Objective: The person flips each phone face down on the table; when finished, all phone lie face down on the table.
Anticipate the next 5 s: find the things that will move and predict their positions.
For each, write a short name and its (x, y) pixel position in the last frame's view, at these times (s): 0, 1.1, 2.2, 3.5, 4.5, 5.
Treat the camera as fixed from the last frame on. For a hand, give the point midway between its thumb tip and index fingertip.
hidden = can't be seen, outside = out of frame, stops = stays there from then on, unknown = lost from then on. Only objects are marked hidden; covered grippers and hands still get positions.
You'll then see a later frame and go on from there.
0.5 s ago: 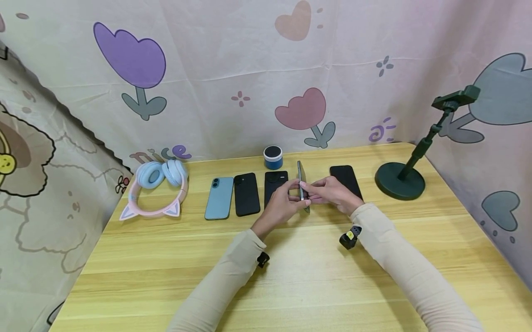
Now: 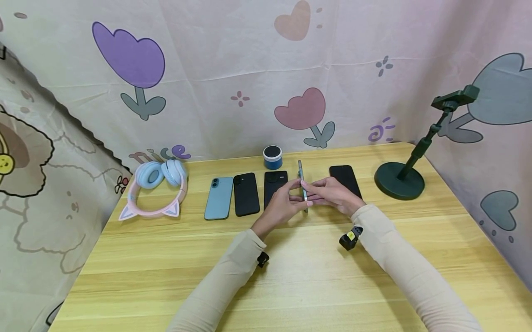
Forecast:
left hand: (302, 190) (307, 196) (310, 201) (322, 195) (334, 207) (337, 207)
right hand: (298, 187) (302, 184) (312, 188) (337, 183) (351, 187) (350, 187)

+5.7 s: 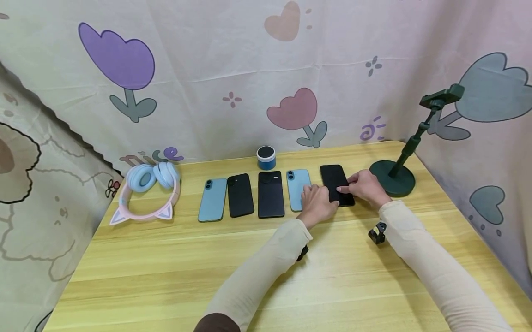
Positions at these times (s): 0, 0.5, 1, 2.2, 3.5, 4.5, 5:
black phone: (337, 185) (335, 184) (332, 183) (325, 183) stops
left hand: (331, 205) (329, 194) (325, 191) (320, 190) (324, 188) (330, 194) (334, 201)
right hand: (340, 185) (337, 183) (332, 183) (326, 182) (320, 184) (325, 183) (329, 183)

